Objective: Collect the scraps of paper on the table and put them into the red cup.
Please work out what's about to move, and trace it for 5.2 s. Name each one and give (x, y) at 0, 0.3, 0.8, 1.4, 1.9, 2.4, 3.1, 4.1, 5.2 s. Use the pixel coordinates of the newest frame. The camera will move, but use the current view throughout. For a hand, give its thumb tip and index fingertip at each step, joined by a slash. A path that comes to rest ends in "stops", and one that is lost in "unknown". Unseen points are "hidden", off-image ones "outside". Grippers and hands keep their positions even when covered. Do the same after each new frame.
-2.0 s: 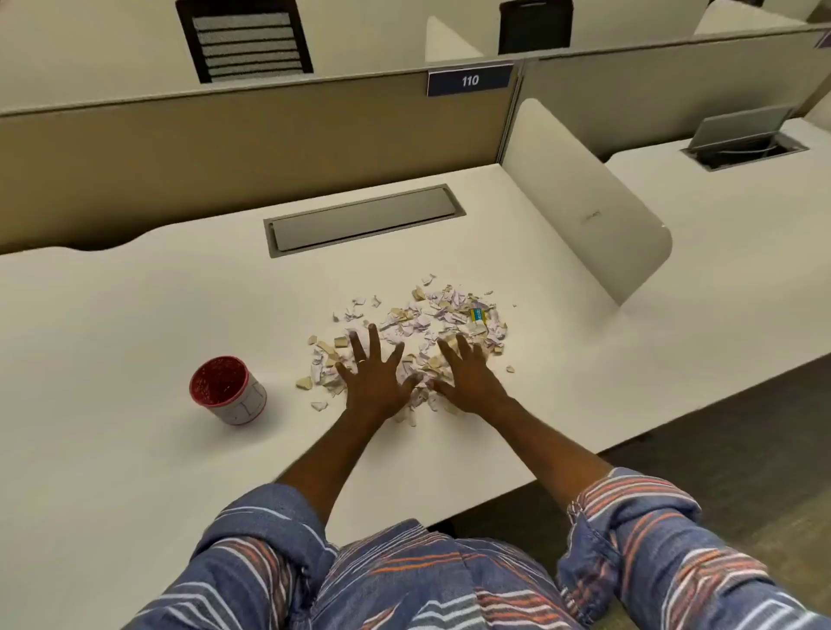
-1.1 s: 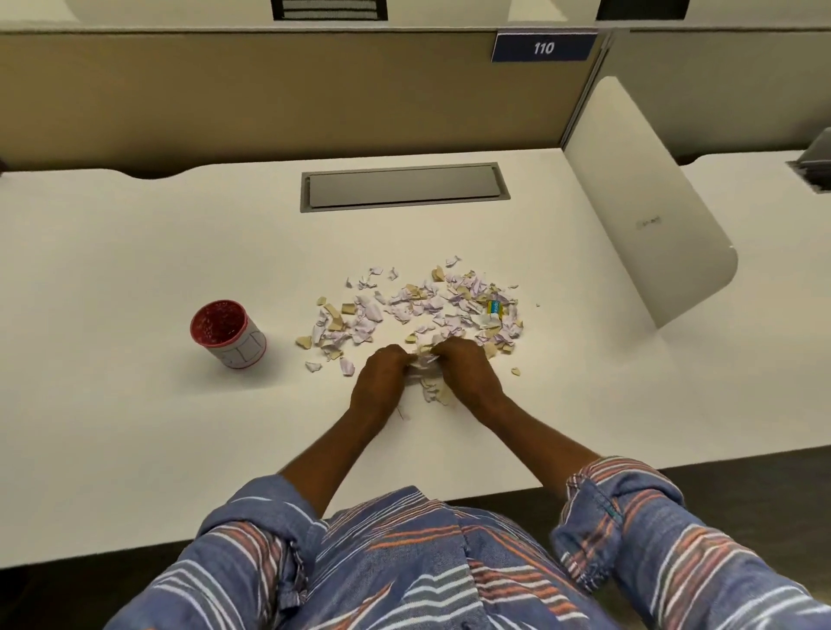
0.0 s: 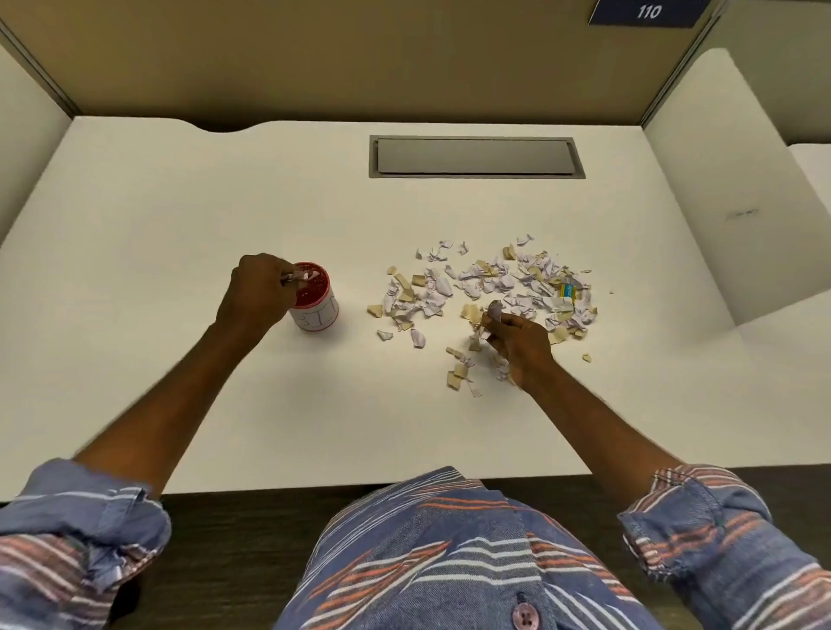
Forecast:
bunch of paper scraps: (493, 316) (465, 308) (306, 259) hidden hidden hidden hidden hidden hidden
bunch of paper scraps: hidden hidden hidden hidden hidden (397, 324) (422, 326) (397, 308) (294, 274)
bunch of paper scraps: hidden hidden hidden hidden hidden (473, 344) (468, 350) (447, 324) (314, 272)
left hand: (298, 281)/(297, 278) (305, 282)/(301, 271) (270, 273)/(284, 264) (280, 316)/(279, 305) (274, 344)/(283, 336) (406, 340)/(409, 337) (412, 330)/(422, 329) (404, 306)/(401, 293) (286, 270)/(289, 251)
right hand: (484, 318)/(484, 318) (457, 312)/(459, 310) (302, 268)/(305, 267) (328, 266)/(318, 253) (411, 331)/(408, 308) (481, 341)/(478, 334) (486, 372)/(469, 348) (451, 323)/(449, 315) (318, 268)/(315, 264)

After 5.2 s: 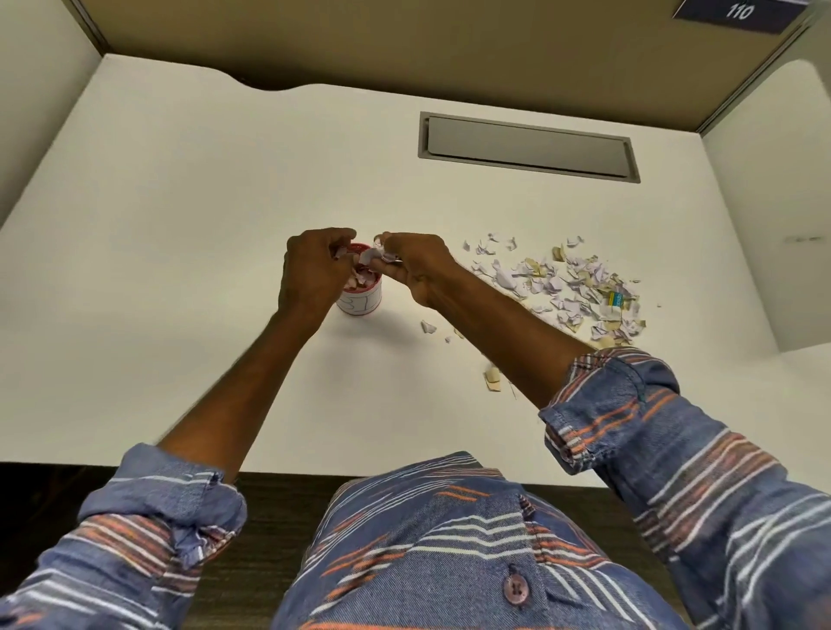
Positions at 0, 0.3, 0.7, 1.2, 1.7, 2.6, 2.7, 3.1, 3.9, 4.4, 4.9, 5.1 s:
bunch of paper scraps: hidden hidden hidden hidden (483, 345) (490, 333) (495, 335) (501, 337) (482, 338) (469, 288) (362, 269) (354, 266)
bunch of paper scraps: hidden hidden hidden hidden (504, 358) (514, 337) (529, 340) (534, 345) (539, 344) (516, 327) (450, 297) (423, 285)
left hand: (345, 251)/(347, 231) (341, 259)/(345, 232) (336, 254)/(349, 233) (467, 338)/(457, 302) (489, 362)/(486, 324) (509, 352)/(481, 292) (509, 348)/(493, 297) (499, 345)/(497, 329) (476, 346)/(479, 344) (471, 297)/(476, 288) (364, 265)/(367, 257) (362, 269)/(367, 253)
right hand: (379, 253)/(376, 247) (375, 250)/(373, 248) (388, 253)/(377, 239) (499, 343)/(509, 323) (502, 382)/(498, 356) (527, 353)/(515, 334) (540, 357)/(529, 345) (558, 374)/(535, 343) (558, 358)/(543, 351) (526, 331)/(522, 324) (459, 305)/(452, 295) (431, 289)/(425, 281)

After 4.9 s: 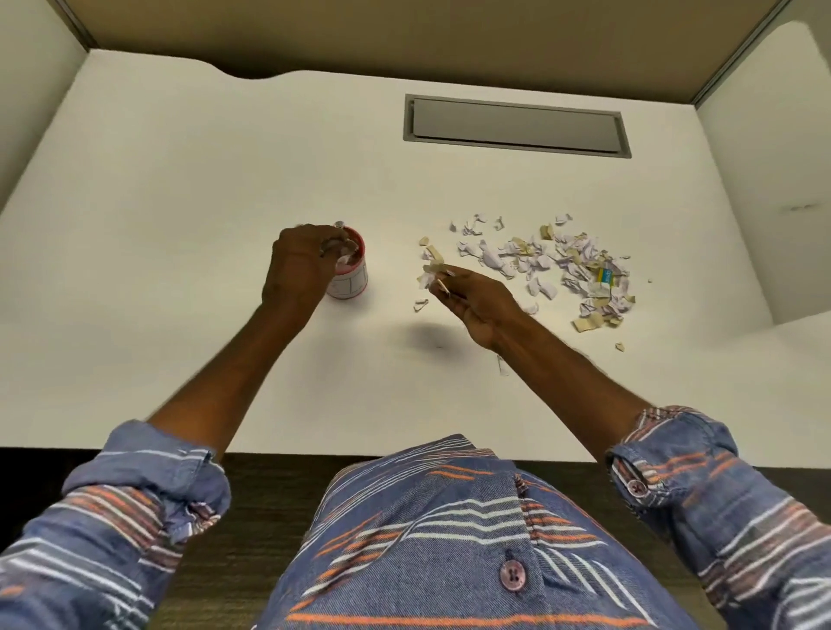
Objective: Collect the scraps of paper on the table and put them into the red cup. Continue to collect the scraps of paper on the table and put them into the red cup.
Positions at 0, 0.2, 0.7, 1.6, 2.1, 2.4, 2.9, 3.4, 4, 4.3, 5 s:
bunch of paper scraps: (431, 275) (403, 264) (347, 243) hidden hidden hidden hidden hidden hidden hidden hidden
left hand: (343, 245)/(347, 238) (342, 249)/(347, 234) (315, 232)/(324, 217) (314, 313)/(309, 299) (307, 298)/(309, 281) (296, 266)/(295, 235) (291, 309)/(307, 293) (410, 334)/(426, 321) (456, 274)/(454, 258) (479, 350)/(478, 313) (486, 345)/(497, 334)
right hand: (441, 283)/(434, 274) (411, 267)/(405, 260) (358, 247)/(350, 237) (440, 318)/(445, 287) (463, 364)/(449, 346) (512, 367)/(512, 336) (468, 344)/(468, 311) (477, 309)/(472, 302) (537, 392)/(580, 334) (493, 355)/(521, 301) (513, 371)/(503, 352)

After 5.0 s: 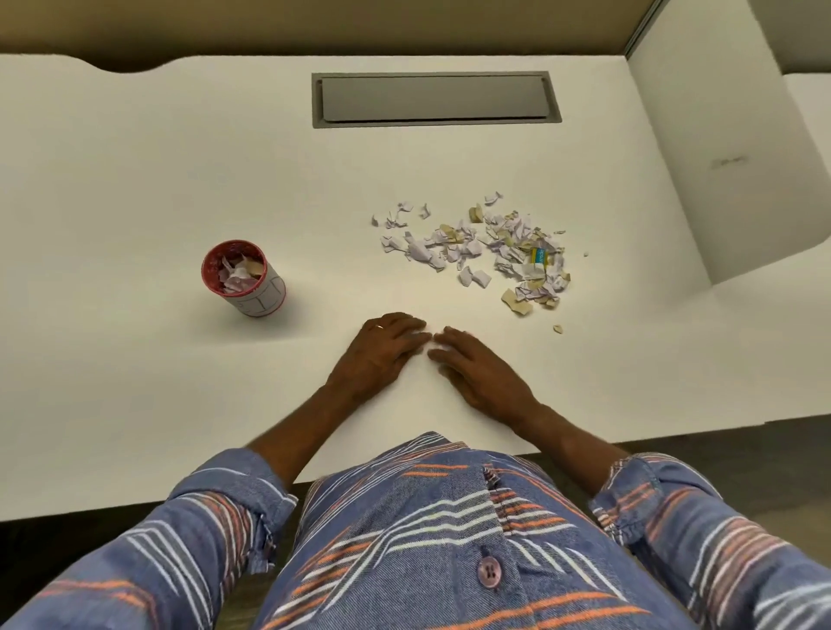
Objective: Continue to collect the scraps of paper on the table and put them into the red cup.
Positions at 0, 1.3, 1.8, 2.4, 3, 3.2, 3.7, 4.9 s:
bunch of paper scraps: hidden (358, 334) (231, 249) hidden hidden hidden hidden hidden
bunch of paper scraps: hidden (419, 333) (303, 264) (241, 257) hidden hidden hidden hidden
left hand: (417, 347)/(428, 333) (361, 328)/(363, 322) (221, 247)/(225, 235) (196, 244)/(203, 222) (198, 249)/(205, 226) (265, 273)/(270, 258) (366, 344)/(369, 325) (431, 283)/(444, 269)
right hand: (447, 370)/(436, 351) (423, 335)/(414, 330) (300, 267)/(306, 266) (252, 250)/(247, 235) (271, 247)/(270, 241) (360, 331)/(355, 323) (479, 382)/(462, 363) (484, 333)/(475, 317)

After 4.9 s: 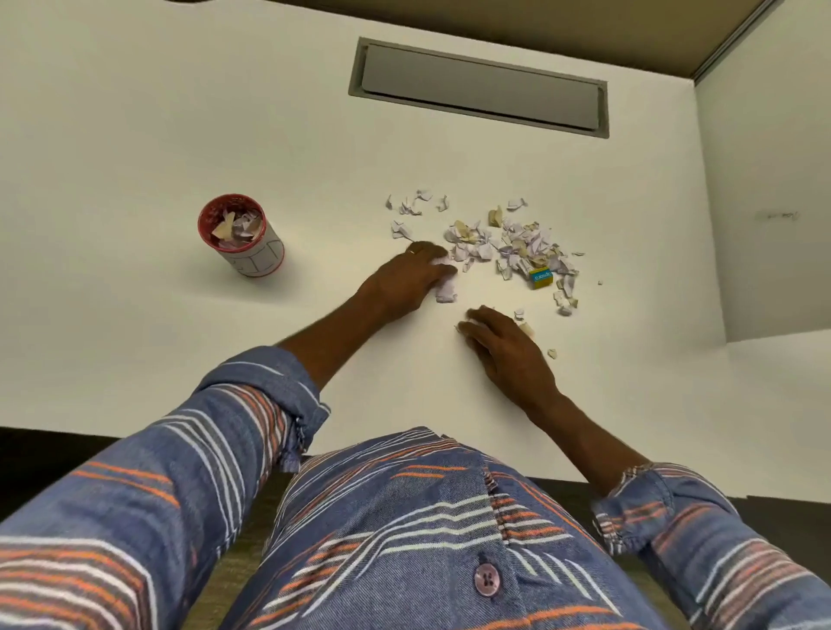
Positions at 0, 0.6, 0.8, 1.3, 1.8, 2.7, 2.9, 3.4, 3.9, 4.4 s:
bunch of paper scraps: (444, 279) (446, 293) (442, 305) (379, 278) (227, 199) hidden hidden hidden hidden hidden
bunch of paper scraps: hidden (459, 340) (457, 342) (460, 315) (416, 285) (226, 200) (216, 205) hidden hidden hidden
left hand: (433, 279)/(449, 267) (453, 303)/(453, 299) (433, 311)/(445, 303) (379, 278)/(383, 266) (229, 202)/(240, 185) (204, 221)/(201, 171) (186, 215)/(186, 158) (190, 194)/(207, 168) (243, 227)/(249, 232) (275, 190)/(284, 191)
right hand: (475, 341)/(470, 324) (499, 367)/(469, 336) (486, 366)/(466, 344) (464, 320)/(460, 312) (415, 287)/(411, 278) (225, 207)/(230, 204) (221, 206)/(224, 195) (238, 193)/(249, 180) (448, 251)/(458, 248) (535, 305)/(559, 270)

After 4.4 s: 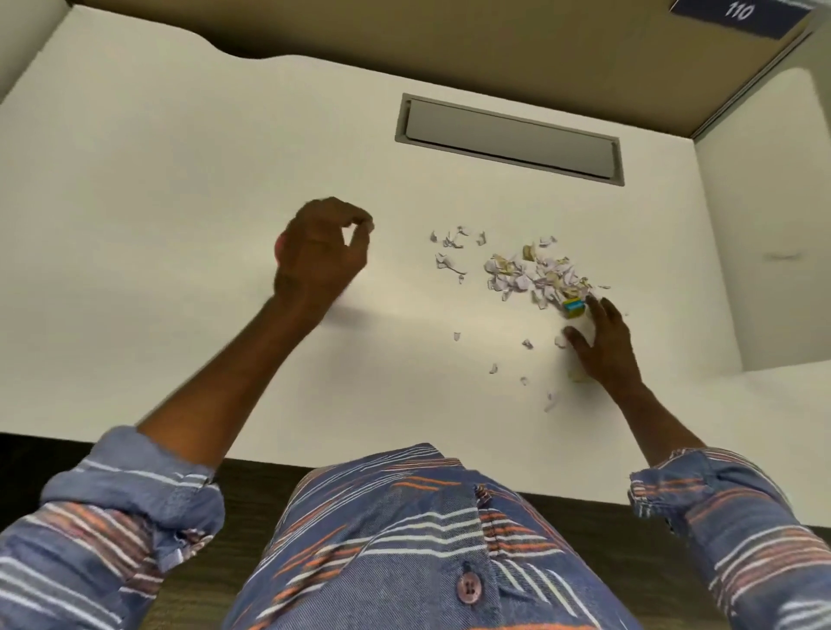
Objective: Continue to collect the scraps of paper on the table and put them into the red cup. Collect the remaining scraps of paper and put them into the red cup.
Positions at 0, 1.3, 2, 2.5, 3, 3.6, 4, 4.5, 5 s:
bunch of paper scraps: hidden (532, 314) (494, 325) (494, 344) (496, 341) (432, 289) (309, 240) (302, 242) hidden
paper scraps with yellow-blue wrapper: (574, 307) (561, 359) hidden hidden hidden (530, 345) (495, 328) (383, 249) (306, 232)
left hand: (362, 221)/(367, 222) (518, 318)/(534, 304) (482, 324)/(495, 313) (491, 348)/(492, 332) (490, 351)/(497, 342) (430, 291)/(436, 280) (302, 237)/(314, 224) (289, 238)/(302, 210) (272, 244)/(277, 214)
right hand: (570, 333)/(591, 301) (551, 355)/(549, 333) (521, 362)/(514, 339) (573, 402)/(545, 372) (551, 383)/(541, 371) (522, 348)/(523, 339) (488, 333)/(489, 325) (377, 259)/(375, 250) (296, 241)/(298, 215)

